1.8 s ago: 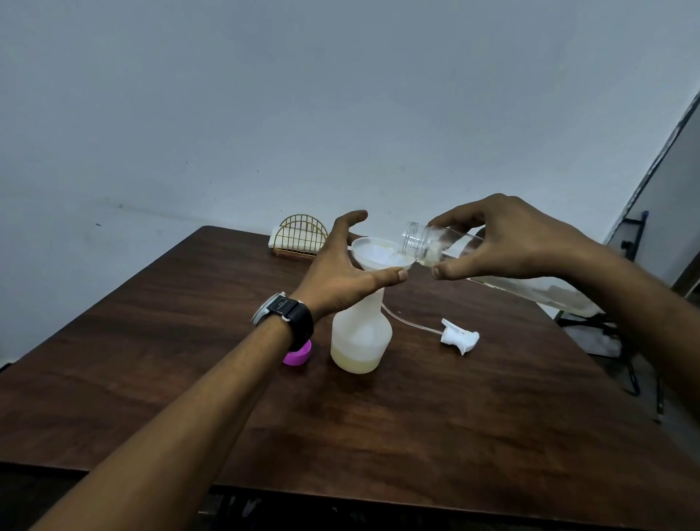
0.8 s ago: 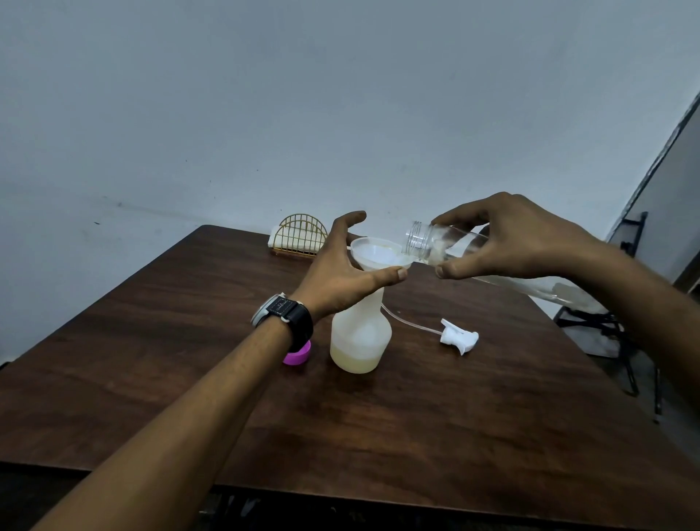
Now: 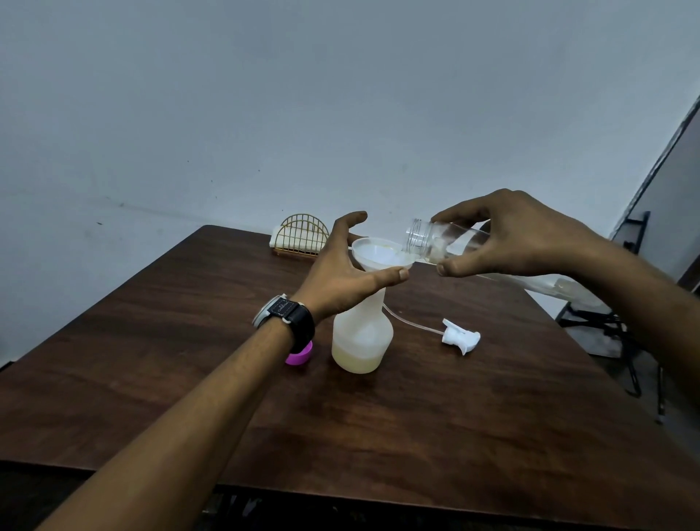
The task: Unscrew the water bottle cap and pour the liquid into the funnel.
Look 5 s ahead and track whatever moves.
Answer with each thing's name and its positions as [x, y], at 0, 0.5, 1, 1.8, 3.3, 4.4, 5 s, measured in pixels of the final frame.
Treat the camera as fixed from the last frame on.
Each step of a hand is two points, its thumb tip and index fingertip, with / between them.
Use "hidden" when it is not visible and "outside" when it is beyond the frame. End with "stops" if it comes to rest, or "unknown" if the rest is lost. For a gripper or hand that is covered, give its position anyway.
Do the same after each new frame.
clear plastic water bottle: [505, 263] [503, 261] [501, 258] [500, 252] [490, 214] [444, 155] [430, 152]
right hand: [440, 267]/[429, 227] [439, 267]/[425, 224] [436, 267]/[419, 225] [434, 270]/[417, 229] [428, 243]/[389, 205] [425, 213]/[371, 210] [418, 203]/[372, 216]

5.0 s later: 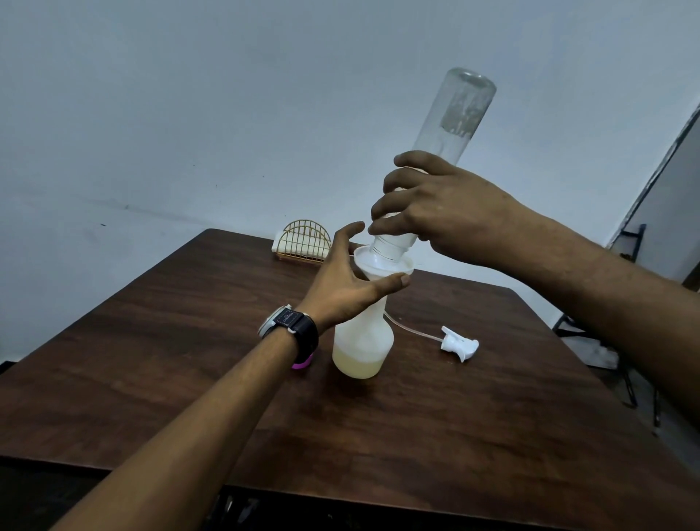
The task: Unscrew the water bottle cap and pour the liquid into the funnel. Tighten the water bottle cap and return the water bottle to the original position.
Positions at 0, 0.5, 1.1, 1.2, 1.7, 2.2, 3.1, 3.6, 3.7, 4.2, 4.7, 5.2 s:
clear plastic water bottle: [433, 164] [440, 170] [481, 220] [482, 222] [479, 219] [468, 291] [424, 343] [442, 342] stops
purple bottle cap: [302, 361] [302, 361] [302, 361] [302, 361] [307, 347] [312, 320] [450, 212] [479, 241] [471, 244] [489, 242] [466, 239] [469, 240]
left hand: [405, 276]/[362, 222] [408, 279]/[360, 218] [393, 297]/[345, 218] [381, 306]/[336, 226] [323, 369]/[319, 308] [324, 334]/[320, 294] [427, 226]/[415, 193] [455, 229]/[420, 230] [449, 229]/[419, 231] [466, 220]/[433, 191] [447, 202]/[409, 191] [437, 194]/[399, 192]
right hand: [421, 213]/[376, 224] [426, 211]/[376, 220] [426, 251]/[405, 205] [427, 252]/[406, 205] [426, 253]/[403, 207] [435, 246]/[442, 240] [394, 304]/[398, 266] [414, 283]/[427, 252] [412, 284]/[428, 251] [420, 281]/[431, 251] stops

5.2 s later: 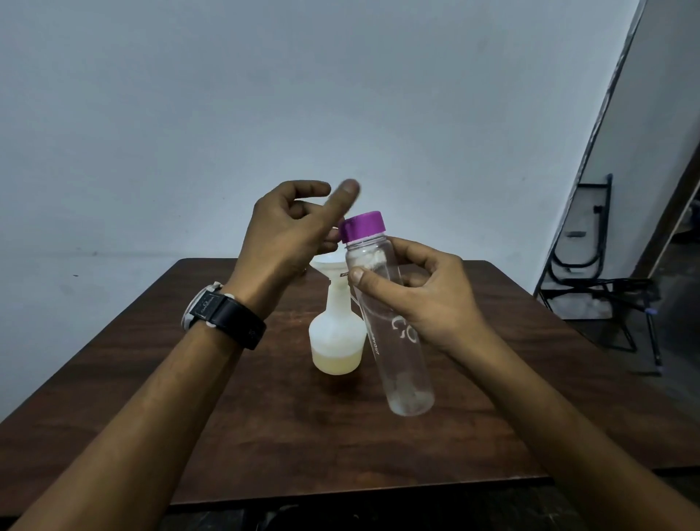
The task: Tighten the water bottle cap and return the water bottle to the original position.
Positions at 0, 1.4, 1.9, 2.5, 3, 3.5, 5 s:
clear plastic water bottle: [389, 323] [400, 323] [391, 332] [435, 296] [404, 238] [394, 224] [396, 224]
purple bottle cap: [362, 227] [381, 223] [357, 225] [436, 211] [421, 197] [403, 196] [400, 196]
left hand: [356, 188]/[330, 191] [353, 189]/[328, 186] [388, 222]/[365, 181] [330, 181]/[319, 176] [295, 300]/[287, 285] [298, 318]/[289, 296] [301, 318]/[290, 295]
right hand: [353, 271]/[365, 242] [365, 263]/[374, 242] [357, 288]/[360, 256] [440, 250]/[436, 231] [420, 219]/[428, 210] [398, 213]/[407, 213] [396, 237]/[423, 222]

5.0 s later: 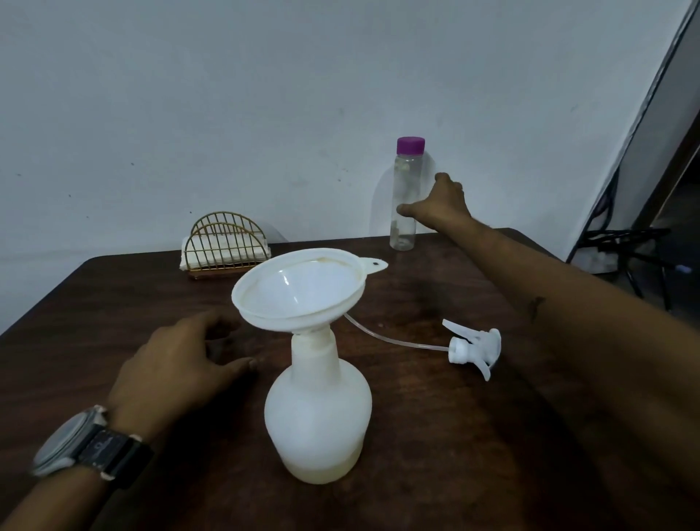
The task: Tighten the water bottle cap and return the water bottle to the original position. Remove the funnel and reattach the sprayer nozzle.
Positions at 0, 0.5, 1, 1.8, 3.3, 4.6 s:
white plastic funnel: [301, 289] [301, 289] [301, 289] [314, 252] [315, 261] [461, 229]
left hand: [259, 360]/[239, 319] [233, 352]/[227, 299] [309, 421]/[281, 299] [342, 427]/[301, 339] [339, 429]/[296, 349] [340, 454]/[313, 362]
right hand: [398, 207]/[435, 182] [405, 179]/[407, 178] [253, 373]/[271, 200] [241, 324]/[294, 149] [234, 299]/[314, 140] [445, 229]/[480, 226]

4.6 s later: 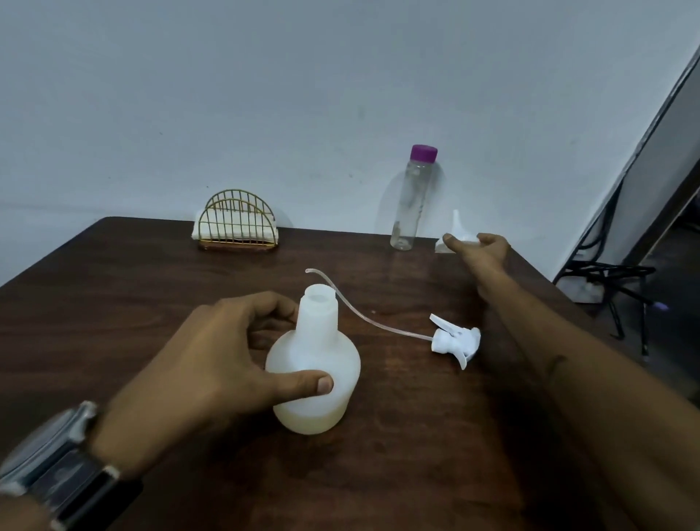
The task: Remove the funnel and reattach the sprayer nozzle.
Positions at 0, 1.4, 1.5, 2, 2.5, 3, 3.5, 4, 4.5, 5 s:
white plastic funnel: [457, 237] [444, 282] stops
white trigger sprayer nozzle with tube: [456, 342] [446, 354] [439, 355] [437, 358] [466, 309] outside outside [552, 122] [298, 245] [312, 244]
translucent white spray bottle: [313, 366] [305, 382] stops
left hand: [330, 400]/[314, 326] [329, 384]/[301, 325] stops
right hand: [443, 234]/[475, 237] [419, 326]/[452, 347] [411, 333]/[444, 348] [416, 350]/[440, 350] [440, 326]/[453, 316] [608, 153]/[644, 92] [614, 140]/outside [498, 219]/[550, 38] [335, 289]/[297, 213] [305, 306]/[323, 204]

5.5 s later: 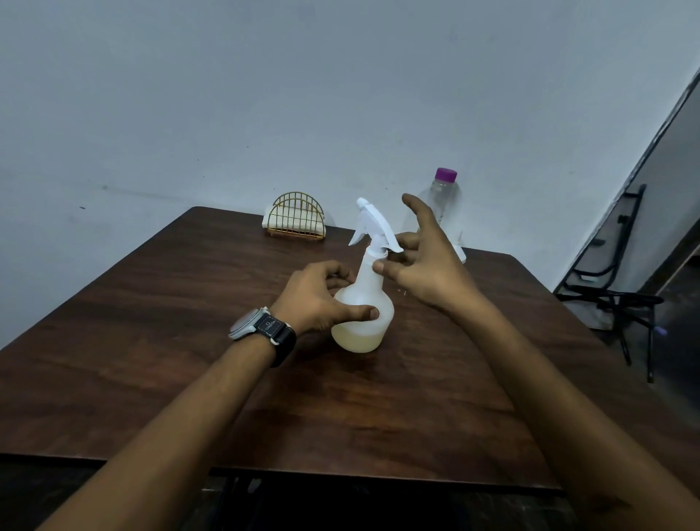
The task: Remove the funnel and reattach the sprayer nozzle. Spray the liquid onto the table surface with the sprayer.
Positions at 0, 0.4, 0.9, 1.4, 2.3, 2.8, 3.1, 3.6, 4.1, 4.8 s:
white trigger sprayer nozzle with tube: [374, 226] [374, 226] [375, 227] [378, 230] [382, 231] [415, 233] [473, 239] [467, 299] [461, 300] [439, 312]
translucent white spray bottle: [362, 310] [362, 310] [362, 311] [362, 312] [364, 313] [389, 321] [489, 345] [532, 405] [528, 406] [526, 418]
left hand: [377, 313]/[354, 284] [376, 313]/[354, 283] [377, 314]/[355, 284] [375, 314]/[356, 284] [378, 314]/[357, 283] [378, 320]/[364, 293] [322, 303]/[311, 283] [300, 302]/[289, 294] stops
right hand: [372, 265]/[404, 196] [368, 259]/[411, 197] [354, 258]/[404, 208] [364, 258]/[389, 221] [366, 260]/[390, 225] [392, 224]/[385, 248] [446, 237]/[442, 262] [448, 321]/[462, 341] [439, 322]/[454, 344] [418, 338]/[449, 350]

